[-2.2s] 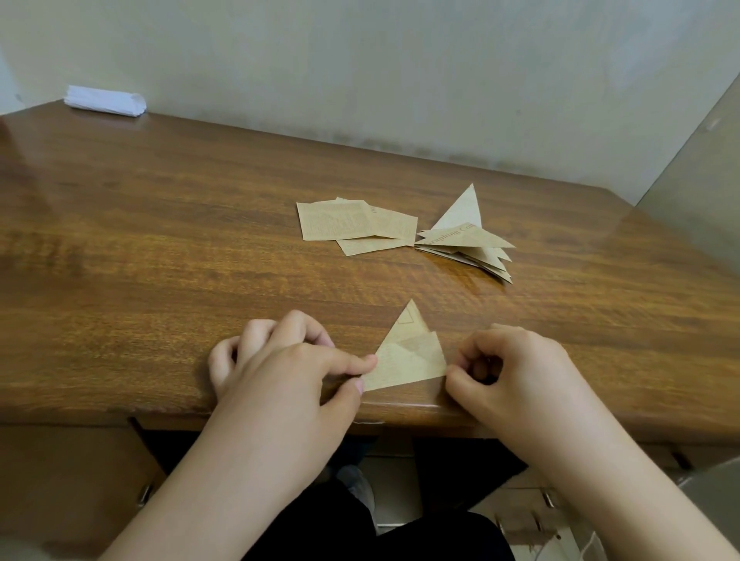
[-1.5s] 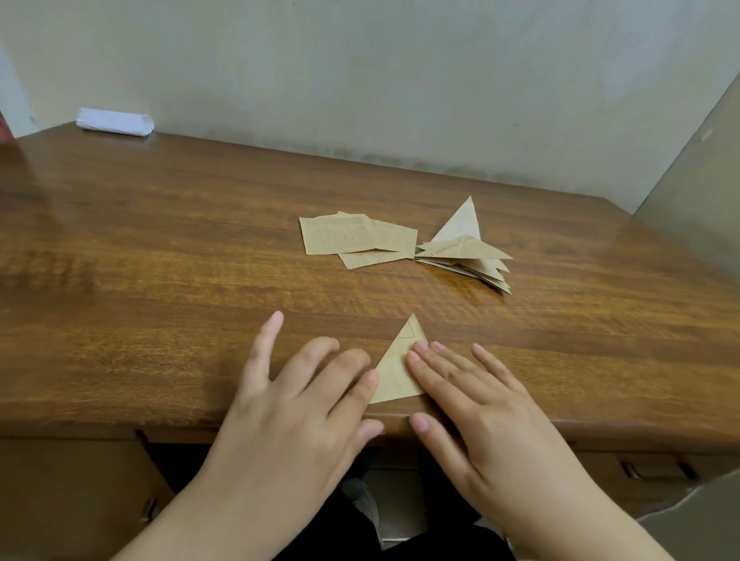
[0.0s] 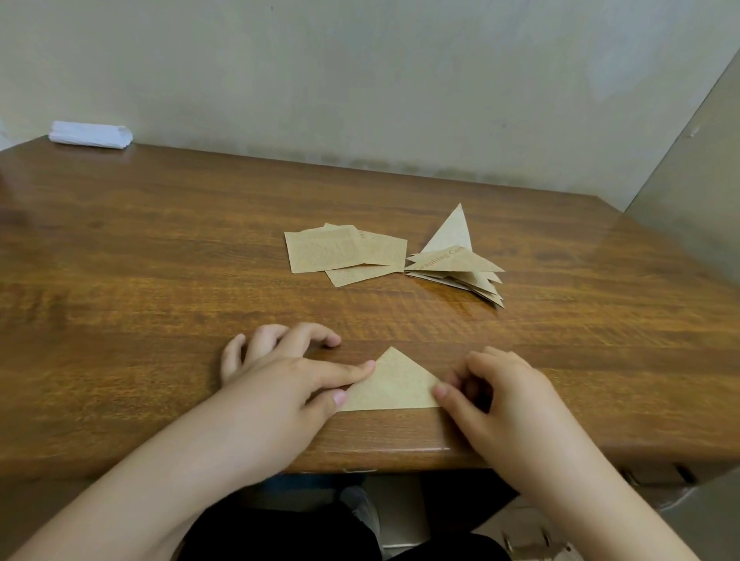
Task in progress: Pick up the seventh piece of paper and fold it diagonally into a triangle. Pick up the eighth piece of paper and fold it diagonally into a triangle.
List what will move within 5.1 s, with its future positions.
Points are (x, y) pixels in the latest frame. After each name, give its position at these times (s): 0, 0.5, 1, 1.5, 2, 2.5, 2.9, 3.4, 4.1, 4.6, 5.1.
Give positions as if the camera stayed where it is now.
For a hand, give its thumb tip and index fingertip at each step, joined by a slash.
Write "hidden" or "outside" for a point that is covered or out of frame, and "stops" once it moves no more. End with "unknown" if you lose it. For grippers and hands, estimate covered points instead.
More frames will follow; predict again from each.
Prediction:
brown paper folded into a triangle: (391, 385) (398, 382) (446, 260) (445, 259) (470, 259) stops
brown paper sheet with red "Ori" print: (324, 249) (324, 249) (324, 249) (324, 249) (324, 249) (341, 259) (343, 265) (348, 254) (357, 240) (320, 337) (322, 369)
left hand: (349, 360)/(389, 343) (353, 365)/(389, 331) (418, 266)/(434, 263) (351, 263)/(344, 248) (351, 267)/(350, 240) (352, 277)/(353, 251) (349, 284)/(354, 254) (328, 257)/(331, 264) (308, 232)/(327, 243) (302, 422)/(332, 404) (275, 418)/(295, 429)
right hand: (429, 378)/(444, 391) (409, 383)/(423, 366) (457, 284)/(456, 226) (478, 268)/(453, 261) (353, 257)/(347, 225) (345, 274)/(342, 259) (359, 285)/(345, 272) (356, 280)/(345, 270) (380, 253)/(379, 252) (330, 390)/(335, 411) (397, 403)/(354, 372)

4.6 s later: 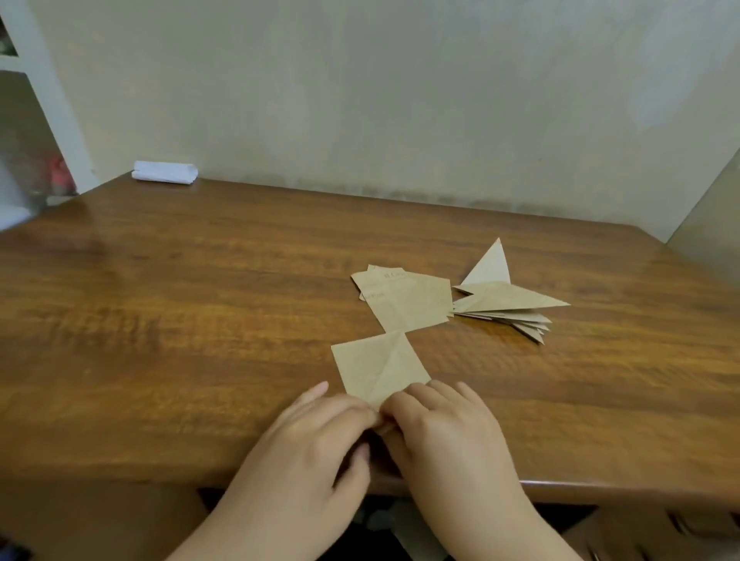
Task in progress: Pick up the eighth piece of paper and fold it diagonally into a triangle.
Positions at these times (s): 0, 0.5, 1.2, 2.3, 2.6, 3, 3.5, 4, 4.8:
brown paper sheet with red "Ori" print: (379, 370) (370, 396) (408, 388) (424, 399) (430, 402) (434, 408) (444, 391) (396, 295) (383, 265)
left hand: (366, 449)/(389, 433) (341, 442)/(357, 454) (343, 425)/(368, 434) (408, 439)/(399, 443) (420, 409)/(387, 436) (414, 415)/(380, 443) (407, 391)/(380, 434) (415, 308)/(422, 241) (396, 274)/(395, 274)
right hand: (387, 419)/(390, 439) (445, 434)/(407, 403) (467, 412)/(440, 393) (464, 441)/(463, 464) (450, 446)/(466, 446) (460, 456)/(481, 486) (458, 411)/(471, 429) (427, 299)/(437, 297) (428, 263)/(423, 288)

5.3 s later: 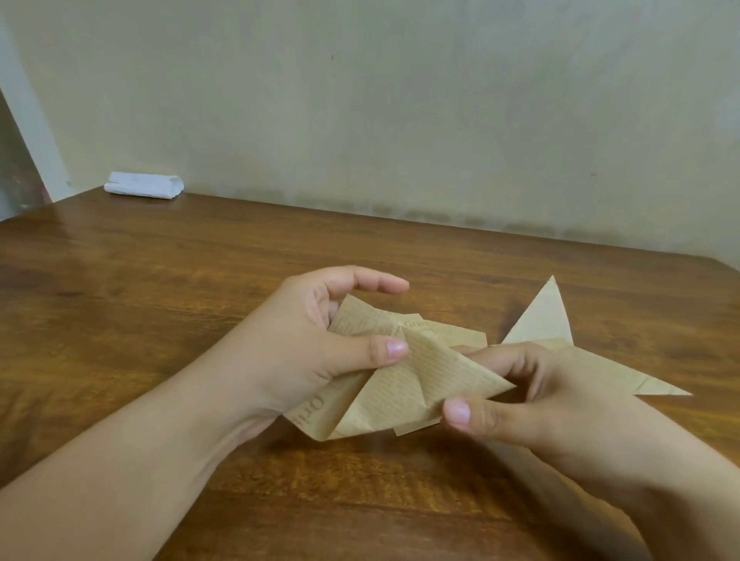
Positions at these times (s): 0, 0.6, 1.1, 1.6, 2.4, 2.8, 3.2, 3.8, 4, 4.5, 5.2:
brown paper sheet with red "Ori" print: (385, 382) (377, 366) (391, 355) (403, 370) (403, 363) (404, 365) (403, 361) (402, 361) (402, 361) (402, 367) (407, 363)
left hand: (408, 361)/(417, 290) (401, 339)/(406, 310) (404, 327)/(413, 299) (423, 344)/(420, 314) (423, 329)/(419, 301) (421, 335)/(421, 307) (421, 334)/(422, 305) (420, 331)/(419, 307) (440, 346)/(418, 310) (431, 336)/(427, 292) (417, 332)/(423, 298)
right hand: (431, 420)/(407, 426) (473, 341)/(477, 355) (477, 329)/(447, 337) (476, 325)/(469, 363) (508, 307)/(485, 320) (494, 302)/(493, 319) (493, 318)/(474, 346) (504, 315)/(482, 323) (487, 304)/(488, 322) (474, 311)/(477, 340) (497, 326)/(482, 357)

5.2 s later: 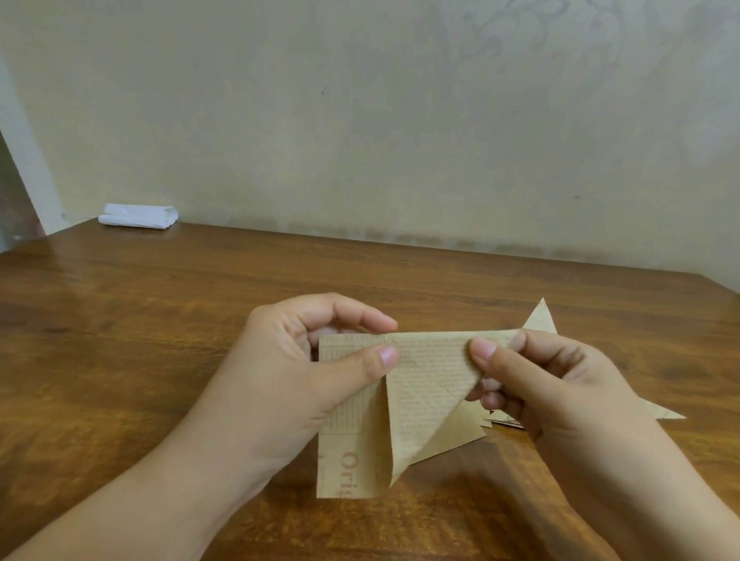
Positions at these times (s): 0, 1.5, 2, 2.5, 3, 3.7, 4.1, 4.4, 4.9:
brown paper sheet with red "Ori" print: (397, 399) (383, 448) (374, 462) (402, 502) (397, 505) (395, 509) (399, 516) (409, 519) (418, 513)
left hand: (406, 368)/(411, 333) (405, 403)/(417, 385) (405, 417)/(414, 396) (443, 507)/(432, 459) (394, 539)/(414, 476) (389, 496)/(409, 484) (388, 502)/(409, 485) stops
right hand: (484, 360)/(473, 389) (429, 389)/(433, 411) (422, 400)/(428, 429) (406, 452)/(419, 473) (404, 455)/(420, 470) (404, 548)/outside (412, 537)/(434, 555) (444, 516)/(466, 548) (500, 489)/(521, 508)

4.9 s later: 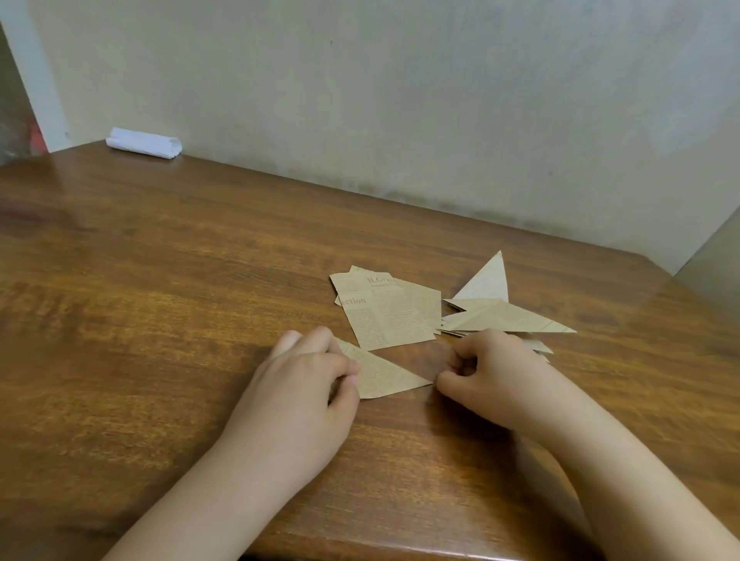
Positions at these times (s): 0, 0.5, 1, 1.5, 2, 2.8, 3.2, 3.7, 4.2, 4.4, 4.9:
brown paper sheet with red "Ori" print: (377, 375) (364, 369) (343, 371) (336, 374) (313, 363) (344, 374) (336, 375) (327, 463) (339, 539) outside outside
left hand: (358, 358)/(372, 352) (377, 361)/(367, 363) (337, 373)/(335, 338) (317, 376)/(331, 371) (314, 374)/(310, 360) (312, 372)/(313, 356) (324, 380)/(336, 338) outside/(342, 537) (284, 554)/(332, 535) outside/(328, 548) outside/(322, 433)
right hand: (437, 368)/(450, 381) (373, 380)/(379, 385) (373, 382)/(376, 386) (374, 381)/(377, 387) (308, 400)/(314, 405) (428, 374)/(434, 387) (341, 433)/(318, 386) (365, 541)/(348, 490) outside/(352, 517) (367, 511)/(349, 428) (353, 547)/(356, 523)

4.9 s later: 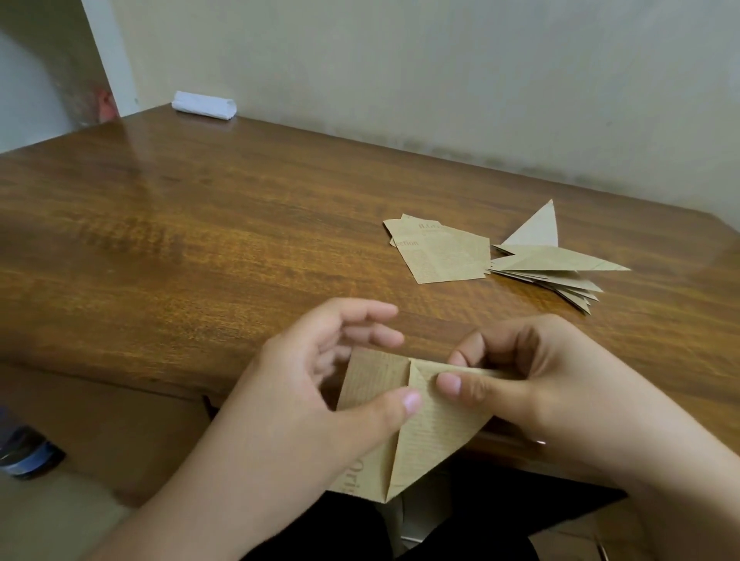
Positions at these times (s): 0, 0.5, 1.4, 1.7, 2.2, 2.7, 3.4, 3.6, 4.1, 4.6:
brown paper sheet with red "Ori" print: (405, 426) (410, 466) (422, 471) (416, 445) (417, 430) (392, 386) (408, 377) (399, 367) (407, 385) (389, 373)
left hand: (420, 411)/(409, 311) (444, 427)/(452, 380) (455, 425)/(464, 399) (426, 404)/(433, 376) (432, 399)/(419, 358) (375, 336)/(364, 317) (391, 331)/(370, 308) (376, 315)/(351, 297) (384, 326)/(362, 318) (366, 315)/(352, 310)
right hand: (439, 387)/(433, 387) (457, 415)/(435, 412) (459, 428)/(443, 413) (505, 395)/(489, 398) (497, 367)/(459, 372) (466, 397)/(455, 422) (432, 392)/(410, 400) (439, 397)/(425, 415) (448, 347)/(426, 354) (462, 336)/(456, 298)

